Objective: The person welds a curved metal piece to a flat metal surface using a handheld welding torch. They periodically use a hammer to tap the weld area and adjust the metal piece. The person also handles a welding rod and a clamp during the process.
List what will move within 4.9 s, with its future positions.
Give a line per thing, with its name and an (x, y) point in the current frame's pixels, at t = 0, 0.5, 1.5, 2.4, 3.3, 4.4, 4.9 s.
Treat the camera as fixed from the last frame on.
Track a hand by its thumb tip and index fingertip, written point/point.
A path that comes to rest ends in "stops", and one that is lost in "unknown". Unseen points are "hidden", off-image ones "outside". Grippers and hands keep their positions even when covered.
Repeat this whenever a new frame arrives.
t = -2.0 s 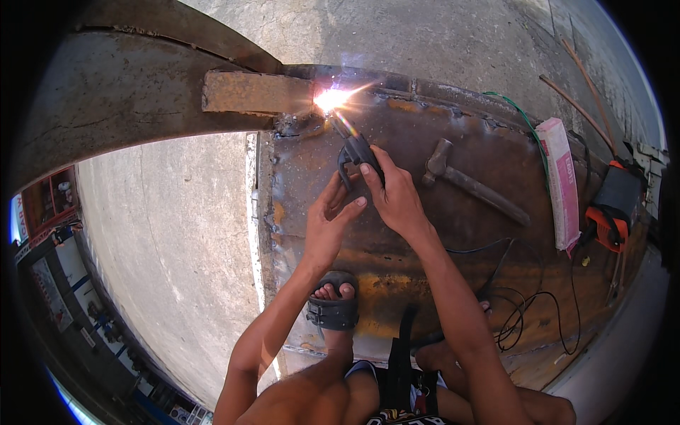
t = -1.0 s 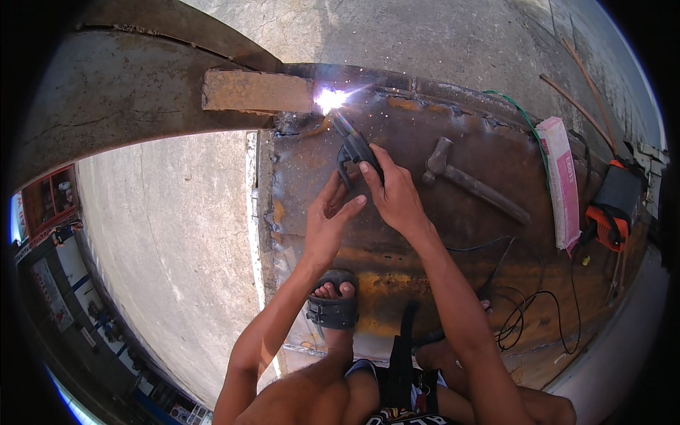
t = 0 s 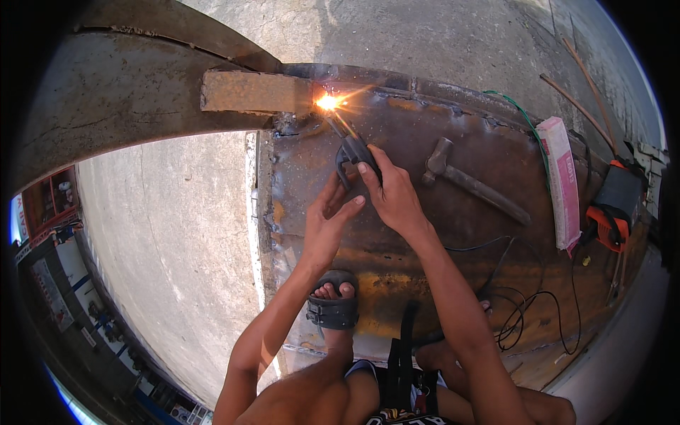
black welding electrode holder with rod: (355, 148) (354, 148) (353, 148) (353, 148) (352, 147) (382, 192) (425, 195)

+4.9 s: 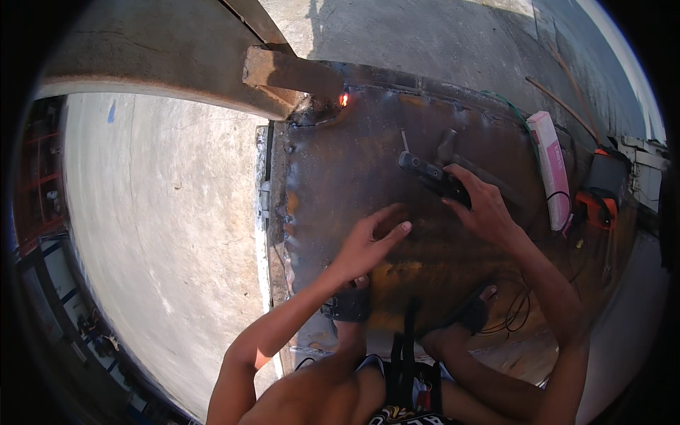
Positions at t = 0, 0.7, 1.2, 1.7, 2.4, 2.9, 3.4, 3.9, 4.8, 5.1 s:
black welding electrode holder with rod: (438, 180) (521, 157) (404, 141) (385, 142) (380, 134) (380, 133) (379, 132) (379, 132) (385, 147) (381, 136)
left hand: (408, 226)/(402, 207) (353, 201)/(355, 186) (347, 203)/(333, 191) (384, 155)/(380, 160) (378, 139)/(380, 151) (378, 137)/(381, 148) (379, 137)/(380, 147) (379, 139)/(378, 147) (386, 161)/(381, 165) (384, 151)/(371, 156)
right hand: (451, 201)/(452, 168) (535, 192)/(531, 154) (425, 163)/(416, 129) (409, 158)/(398, 129) (405, 148)/(395, 125) (404, 149)/(392, 122) (403, 148)/(391, 122) (403, 146)/(392, 123) (411, 158)/(402, 134) (406, 148)/(399, 125)

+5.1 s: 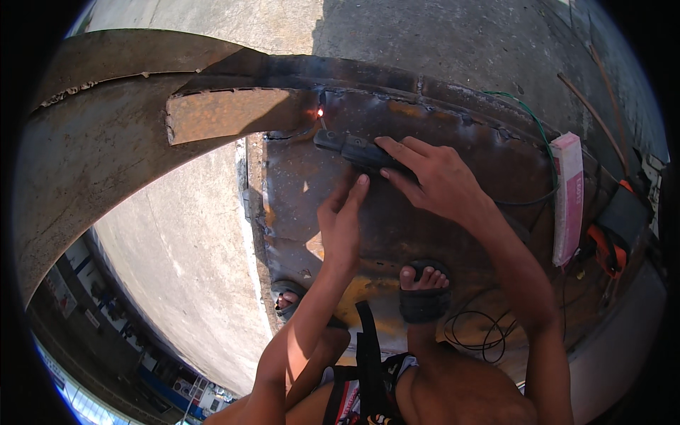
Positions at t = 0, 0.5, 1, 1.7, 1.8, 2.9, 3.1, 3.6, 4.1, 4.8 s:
black welding electrode holder with rod: (361, 153) (359, 145) (359, 147) (369, 177) (361, 174) (345, 156) (345, 155) (343, 154) (362, 182) (374, 135)
left hand: (361, 176)/(354, 169) (360, 173)/(358, 163) (358, 169)/(355, 160) (347, 195)/(349, 183) (338, 189)/(339, 177) (327, 175)/(324, 162) (326, 174)/(324, 161) (326, 175)/(324, 162) (352, 203)/(350, 191) (367, 156)/(368, 149)
right hand: (388, 173)/(383, 142) (385, 165)/(379, 136) (384, 165)/(381, 134) (382, 205)/(386, 170) (372, 202)/(376, 169) (358, 182)/(364, 152) (357, 181)/(363, 152) (357, 183)/(363, 152) (384, 209)/(383, 174) (396, 149)/(379, 121)

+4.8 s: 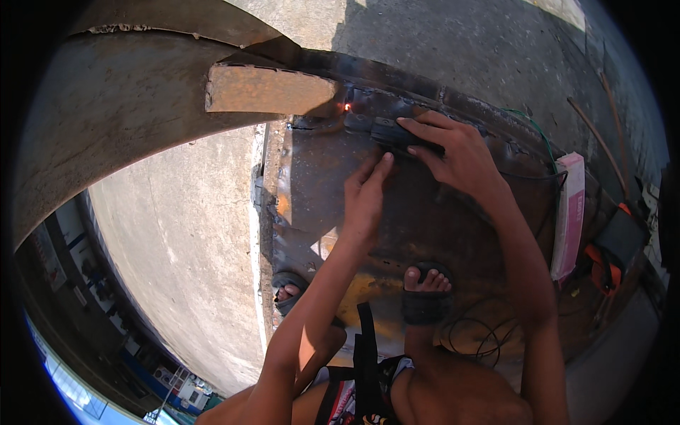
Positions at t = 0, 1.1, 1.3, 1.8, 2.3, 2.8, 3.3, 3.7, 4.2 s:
black welding electrode holder with rod: (395, 136) (389, 150) (382, 156) (385, 143) (384, 140) (383, 139) (382, 140) (389, 154) (378, 158)
left hand: (388, 155)/(387, 150) (383, 174)/(378, 161) (378, 180)/(373, 166) (381, 166)/(376, 158) (380, 165)/(375, 156) (379, 163)/(373, 154) (378, 163)/(371, 153) (381, 182)/(373, 168) (377, 174)/(376, 164)
right hand: (416, 151)/(403, 122) (412, 166)/(402, 137) (404, 171)/(394, 145) (405, 161)/(398, 135) (402, 158)/(398, 133) unknown

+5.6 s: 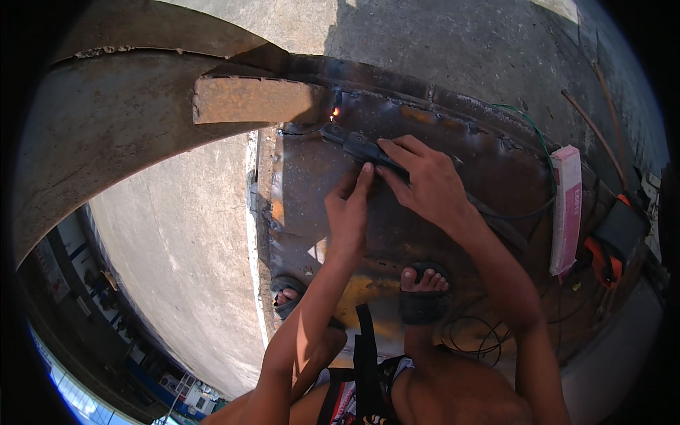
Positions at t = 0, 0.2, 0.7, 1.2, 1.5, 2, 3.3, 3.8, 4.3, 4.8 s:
black welding electrode holder with rod: (363, 149) (362, 148) (363, 149) (361, 173) (364, 156) (366, 144) (368, 165) (365, 149) stops
left hand: (364, 167)/(371, 165) (364, 166)/(369, 165) (363, 166)/(368, 165) (361, 190)/(367, 184) (364, 182)/(359, 174) (369, 174)/(362, 166) (373, 191)/(365, 181) (368, 178)/(365, 168) stops
right hand: (385, 170)/(384, 143) (385, 168)/(383, 141) (385, 167)/(383, 139) (385, 193)/(384, 165) (386, 177)/(384, 150) (389, 164)/(387, 138) (394, 180)/(387, 154) unknown

